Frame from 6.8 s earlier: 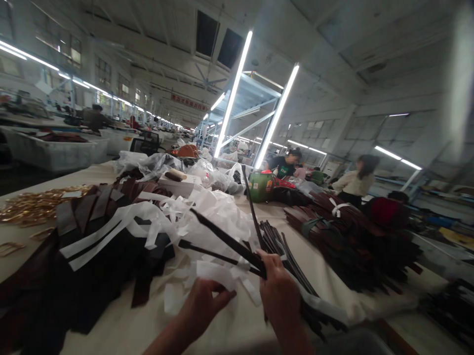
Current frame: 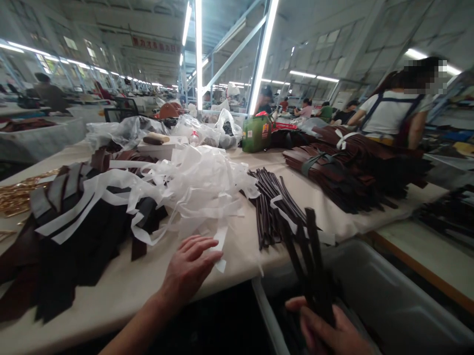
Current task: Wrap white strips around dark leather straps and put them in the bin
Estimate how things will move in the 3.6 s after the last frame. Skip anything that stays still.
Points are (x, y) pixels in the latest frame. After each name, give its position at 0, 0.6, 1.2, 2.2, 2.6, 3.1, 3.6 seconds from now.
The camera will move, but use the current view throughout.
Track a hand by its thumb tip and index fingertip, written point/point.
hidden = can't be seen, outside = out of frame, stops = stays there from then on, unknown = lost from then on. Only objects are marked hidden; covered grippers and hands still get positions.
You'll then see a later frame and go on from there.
bunch of dark leather straps: (314, 284) (242, 254) (261, 255) (421, 275) (310, 245) (268, 257) (278, 263)
white strip: (220, 247) (208, 261) (218, 227) (330, 250) (273, 271) (237, 272) (246, 279)
left hand: (212, 257)/(222, 256) (195, 263)/(206, 257) (189, 224)/(192, 223) (201, 212)/(199, 208) (192, 214)/(191, 220) (190, 247)/(188, 255) (218, 333)/(215, 308)
right hand: (291, 296)/(276, 305) (230, 259)/(230, 257) (242, 241)/(239, 245) (382, 275)/(370, 285) (282, 254)/(280, 255) (240, 257)/(248, 259) (248, 263)/(256, 272)

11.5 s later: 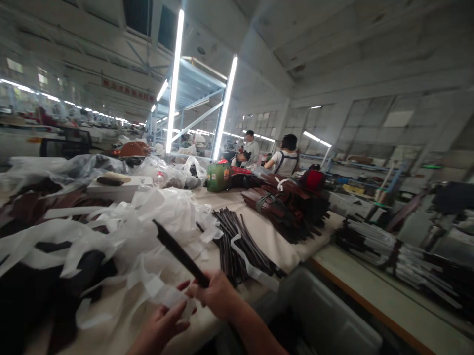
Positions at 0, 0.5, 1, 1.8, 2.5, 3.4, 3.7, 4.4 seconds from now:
bunch of dark leather straps: (201, 279) (193, 286) (211, 294) (228, 347) hidden hidden hidden hidden
white strip: (167, 294) (169, 299) (166, 294) (161, 285) (165, 280) (167, 279) (171, 283) (180, 291)
left hand: (191, 299)/(189, 290) (199, 308)/(197, 318) unknown
right hand: (190, 293)/(187, 297) (182, 302)/(183, 300) (204, 299)/(204, 305) (230, 344)/outside unknown

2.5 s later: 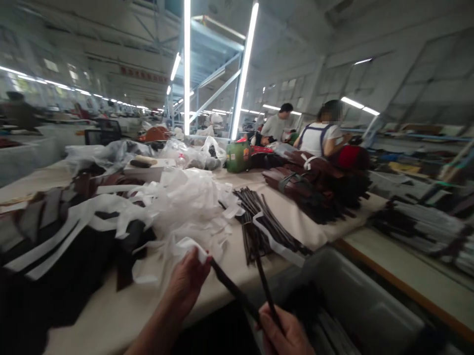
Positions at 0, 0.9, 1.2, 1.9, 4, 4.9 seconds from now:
bunch of dark leather straps: hidden hidden hidden hidden (297, 265) (255, 283)
white strip: (191, 248) (193, 247) (197, 250) (205, 257) (276, 243) (249, 279)
left hand: (193, 252)/(194, 252) (203, 264)/(203, 261) unknown

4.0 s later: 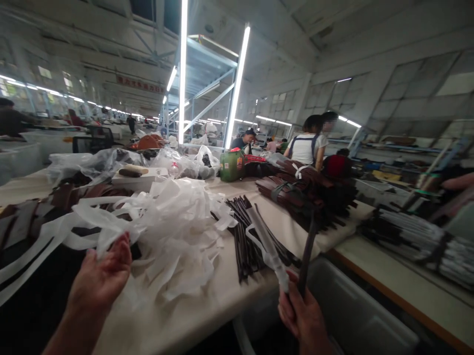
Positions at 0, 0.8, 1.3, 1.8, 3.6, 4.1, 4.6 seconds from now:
bunch of dark leather straps: (295, 281) (251, 303) outside outside hidden hidden (292, 318)
white strip: (273, 256) (244, 299) (375, 348) outside hidden hidden hidden
white strip: hidden hidden hidden hidden (128, 292) (134, 280) (179, 281)
left hand: (98, 249)/(124, 233) (233, 270)/(246, 275) (217, 279)/(221, 275) (188, 299)/(187, 294) unknown
right hand: (289, 280)/(281, 272) (249, 298)/(241, 285) outside outside unknown

